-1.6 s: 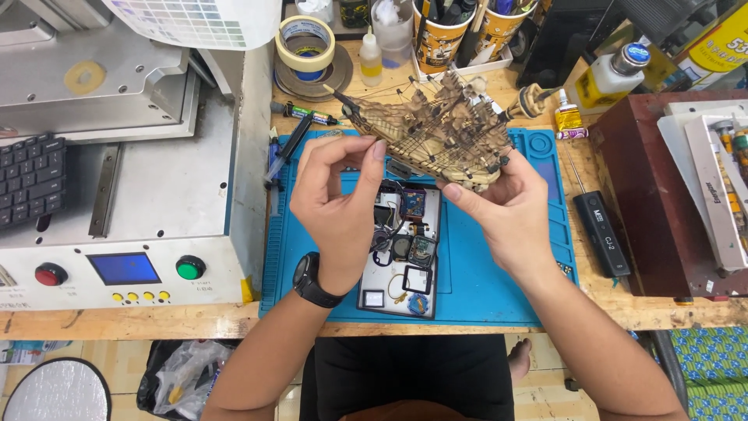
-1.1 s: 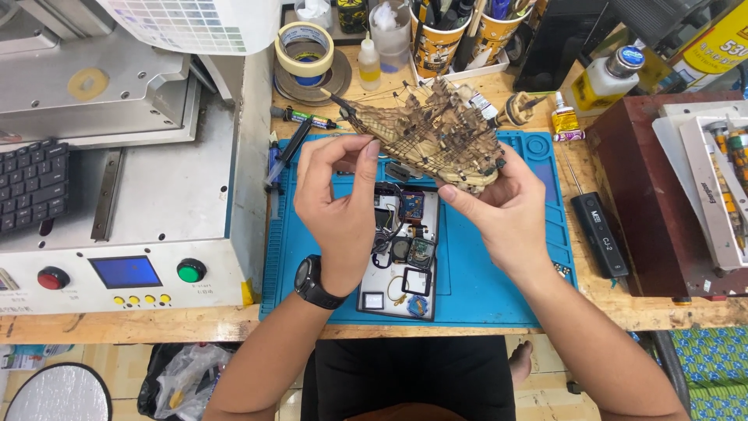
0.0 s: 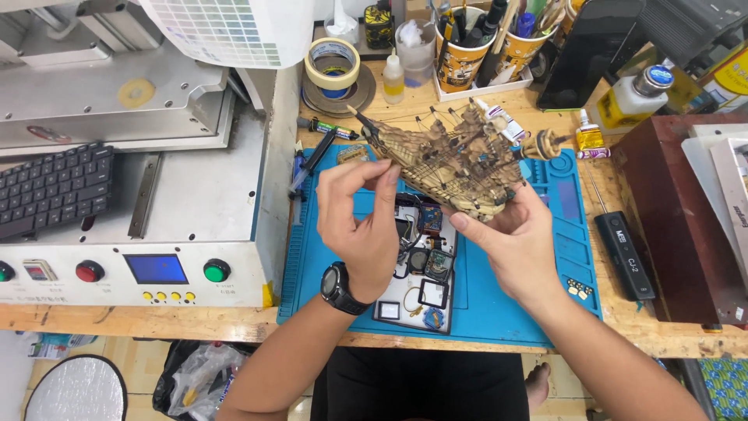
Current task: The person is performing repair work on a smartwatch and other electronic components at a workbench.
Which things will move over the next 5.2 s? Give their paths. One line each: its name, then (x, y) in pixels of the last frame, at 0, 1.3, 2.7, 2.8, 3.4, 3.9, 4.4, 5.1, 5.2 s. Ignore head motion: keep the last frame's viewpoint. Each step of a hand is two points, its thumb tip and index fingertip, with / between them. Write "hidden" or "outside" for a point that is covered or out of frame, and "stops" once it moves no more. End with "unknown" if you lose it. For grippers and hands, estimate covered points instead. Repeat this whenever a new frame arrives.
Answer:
wooden model sailing ship: (450, 166) (443, 182) (443, 189) (443, 189) (443, 182) (444, 187) stops
left hand: (391, 166)/(389, 165) (374, 168)/(385, 167) (380, 168)/(389, 169) stops
right hand: (452, 220)/(477, 167) (443, 233)/(480, 190) (449, 230)/(494, 192) (445, 231)/(490, 192) (431, 233)/(481, 188) (452, 239)/(485, 209) (449, 238)/(485, 203) (443, 243)/(486, 200) (445, 240)/(489, 198)

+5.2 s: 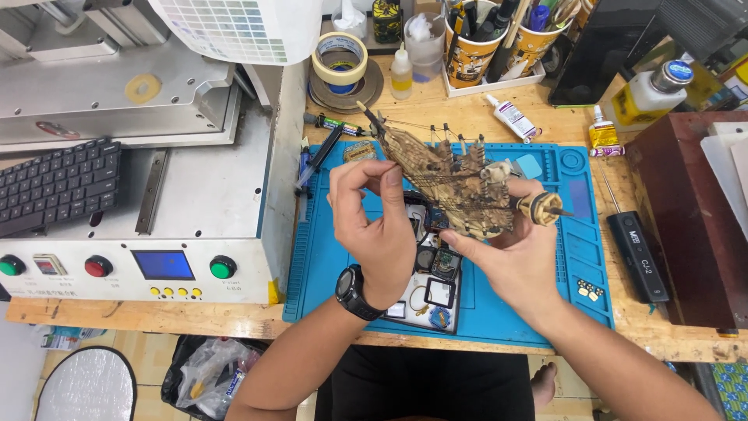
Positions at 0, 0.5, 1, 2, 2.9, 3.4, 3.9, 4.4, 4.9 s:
left hand: (387, 168)/(394, 168) (381, 170)/(393, 169) (379, 172)/(391, 168) (379, 170)/(390, 168) (382, 172)/(392, 171) (394, 168)/(392, 168) (381, 168)/(391, 167) (375, 174)/(390, 172) (373, 181)/(388, 180)
right hand: (450, 238)/(496, 196) (453, 229)/(498, 196) (447, 240)/(489, 198) (445, 230)/(493, 191) (435, 234)/(480, 203) (456, 238)/(499, 216) (456, 230)/(502, 192) (443, 238)/(492, 191) (445, 246)/(482, 180)

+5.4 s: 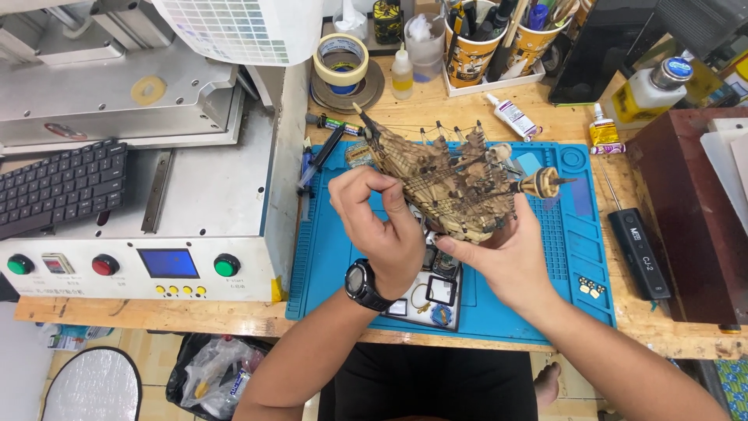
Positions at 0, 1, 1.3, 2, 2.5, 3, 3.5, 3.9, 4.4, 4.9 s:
wooden model sailing ship: (450, 185) (452, 182) (447, 183) (453, 182) (438, 174) (459, 188) (485, 194) (484, 174) (488, 169) (497, 167)
left hand: (381, 181)/(394, 186) (388, 162)/(395, 165) (383, 166)/(395, 168) (383, 176)/(396, 180) (363, 179)/(371, 185) (427, 302)/(413, 289) (431, 275)/(428, 266) (435, 249)/(429, 239) (421, 244)/(423, 248) (467, 287)/(467, 282)
right hand: (430, 233)/(496, 189) (450, 238)/(490, 179) (442, 234)/(493, 183) (437, 239)/(482, 183) (465, 230)/(460, 190) (522, 224)/(497, 189) (559, 240)/(543, 180) (552, 237)/(537, 172) (567, 229)/(536, 173) (579, 234)/(544, 169)

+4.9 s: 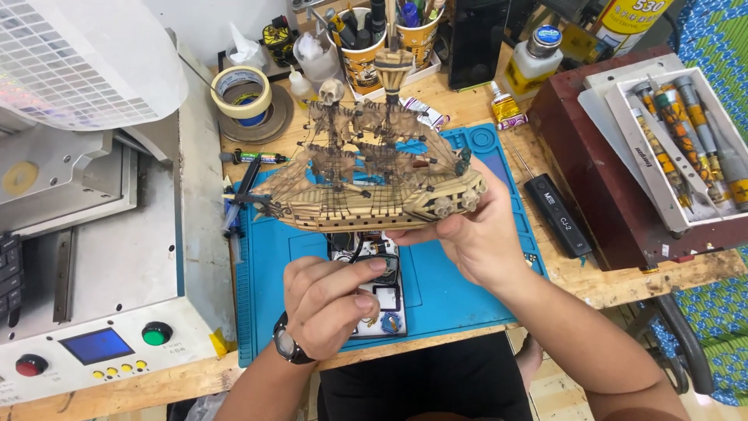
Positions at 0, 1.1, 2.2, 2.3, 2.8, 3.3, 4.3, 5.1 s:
wooden model sailing ship: (368, 175) (403, 144) (364, 126) (365, 117) (346, 109) (346, 113) (352, 111) (359, 120)
left hand: (371, 299)/(368, 295) (341, 191)/(342, 197) (306, 178)/(326, 169) (294, 177)/(311, 170) (246, 172)/(259, 169) (245, 171)/(256, 167) (239, 171)/(252, 159) (301, 190)/(313, 180)
right hand: (445, 226)/(422, 164) (402, 192)/(459, 145) (372, 183)/(379, 142) (374, 176)/(386, 125) (363, 145)/(367, 98) (362, 143)/(364, 97) (369, 145)/(377, 92) (397, 161)/(389, 129)

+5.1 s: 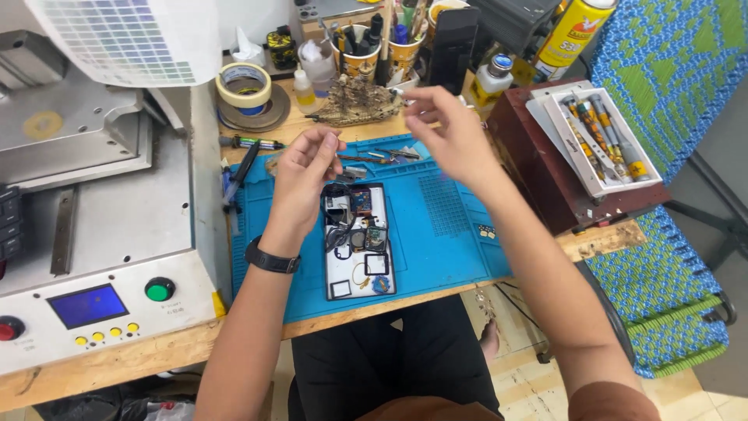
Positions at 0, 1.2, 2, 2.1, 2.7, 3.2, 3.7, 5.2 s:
tiny black and gold component: hidden (519, 312) (511, 296) (510, 295) (498, 280) (497, 239) stops
left hand: (334, 138)/(340, 134) (547, 298)/(543, 291) (537, 284)/(534, 274) (534, 282)/(531, 273) (513, 266)/(513, 258) (500, 253)/(503, 242) (481, 247)/(501, 234) (479, 241)/(477, 236)
right hand: (409, 122)/(404, 97) (548, 292)/(549, 288) (547, 288)/(559, 277) (543, 286)/(555, 277) (517, 263)/(524, 255) (510, 224)/(510, 220) (507, 224)/(508, 221) (525, 242)/(529, 237)

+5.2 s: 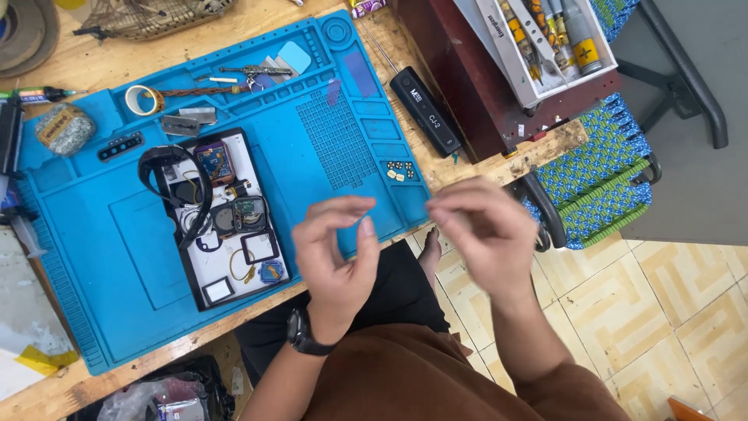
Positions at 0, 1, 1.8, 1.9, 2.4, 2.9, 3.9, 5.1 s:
black smartwatch with strap: (175, 182) (175, 182) (175, 182) (175, 182) (175, 182) (175, 182) (179, 160) (136, 157)
left hand: (361, 221)/(353, 220) (276, 357)/(286, 353) outside (200, 419)/outside outside outside (134, 167)/(110, 157) (11, 159)/(18, 115)
right hand: (425, 211)/(428, 205) (326, 409)/(293, 366) (289, 341)/(256, 326) (259, 256)/(227, 234) (126, 171)/(113, 135) (141, 175)/(137, 152) (205, 203)/(186, 163) (110, 191)/(145, 210)

